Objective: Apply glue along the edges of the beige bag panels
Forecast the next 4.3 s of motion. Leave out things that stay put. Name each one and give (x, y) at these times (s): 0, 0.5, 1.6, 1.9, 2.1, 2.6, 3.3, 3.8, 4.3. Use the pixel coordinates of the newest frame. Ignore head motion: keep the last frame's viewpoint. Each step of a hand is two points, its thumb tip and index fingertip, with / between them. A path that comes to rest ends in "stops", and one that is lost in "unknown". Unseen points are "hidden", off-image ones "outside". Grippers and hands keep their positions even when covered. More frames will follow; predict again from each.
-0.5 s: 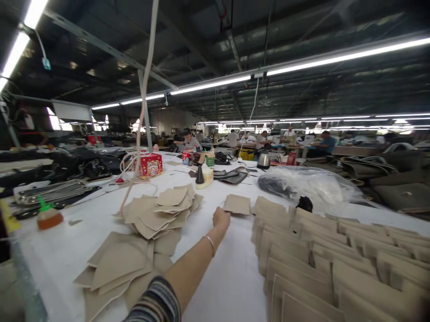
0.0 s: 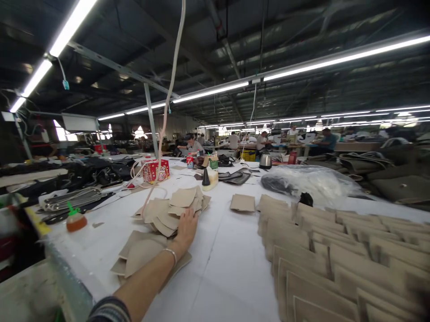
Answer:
beige bag panel: (183, 198) outside (206, 321) (211, 317) (215, 310) (215, 308) (216, 310) (217, 315) (217, 318)
left hand: (194, 221)/(197, 218) (211, 305)/(215, 316) outside outside outside outside outside outside outside

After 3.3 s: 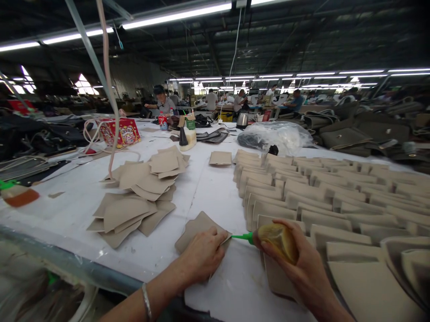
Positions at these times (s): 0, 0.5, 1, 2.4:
glue squeeze bottle with green nozzle: (274, 241) (269, 262) (272, 269) (265, 283)
right hand: (266, 241)/(274, 225) (265, 256)/(269, 237) (264, 270)/(268, 248) (261, 282)/(265, 255)

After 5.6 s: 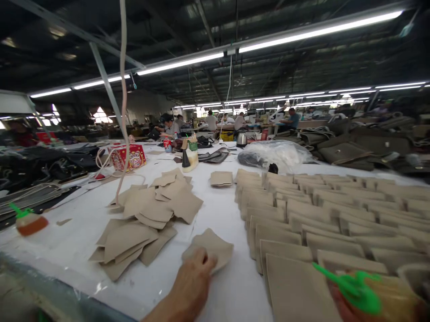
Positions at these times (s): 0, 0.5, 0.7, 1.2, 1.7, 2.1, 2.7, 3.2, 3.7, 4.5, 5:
glue squeeze bottle with green nozzle: hidden (335, 319) outside (307, 304) (272, 278) (274, 282) (279, 276) (280, 287) (276, 302) outside (278, 316)
beige bag panel: (209, 250) (215, 273) (215, 273) (208, 273) (202, 267) (203, 266) (204, 268) (204, 269) (204, 272) stops
left hand: (205, 267)/(214, 257) (219, 310)/(223, 292) (219, 311)/(222, 292) (216, 277)/(231, 263) (218, 277)/(229, 269) (221, 281)/(228, 272) (221, 286)/(231, 264) (222, 285)/(230, 264) (221, 284)/(230, 263) (222, 285)/(228, 260) (223, 283)/(227, 261)

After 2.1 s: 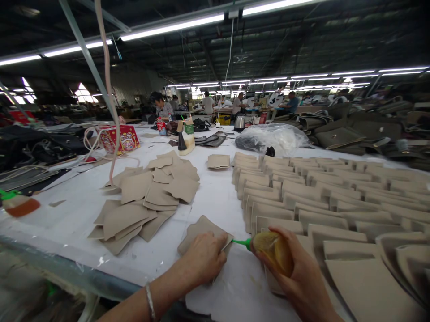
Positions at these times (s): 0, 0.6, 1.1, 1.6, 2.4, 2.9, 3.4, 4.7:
glue squeeze bottle with green nozzle: (271, 250) (275, 246) (276, 255) (272, 267) (268, 286) (273, 278) (270, 288) (275, 261)
left hand: (220, 251)/(226, 244) (220, 256)/(229, 238) (220, 255)/(228, 237) (220, 254)/(228, 236) (221, 255)/(226, 234) (222, 253)/(225, 235) (221, 253)/(226, 236) (219, 251)/(230, 238)
right hand: (263, 248)/(270, 230) (267, 249)/(274, 231) (269, 252)/(275, 234) (267, 264)/(271, 245) (264, 279)/(269, 257) (265, 280)/(271, 257) (265, 284)/(270, 260) (269, 259)/(275, 241)

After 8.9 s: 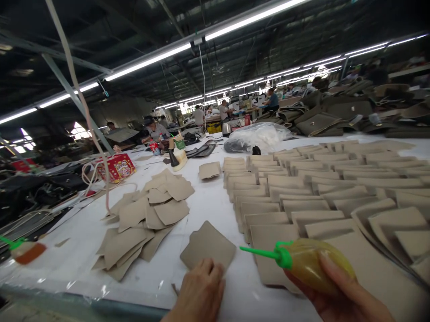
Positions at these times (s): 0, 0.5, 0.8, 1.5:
glue squeeze bottle with green nozzle: (317, 265) (313, 274) (290, 260) (249, 236)
beige bag panel: (208, 249) (209, 250) (202, 244) (200, 243)
left hand: (218, 283)/(223, 276) (217, 277)/(219, 266) (214, 259)/(216, 249) (211, 253)/(220, 246)
right hand: (317, 255)/(304, 244) (310, 267)/(304, 249) unknown

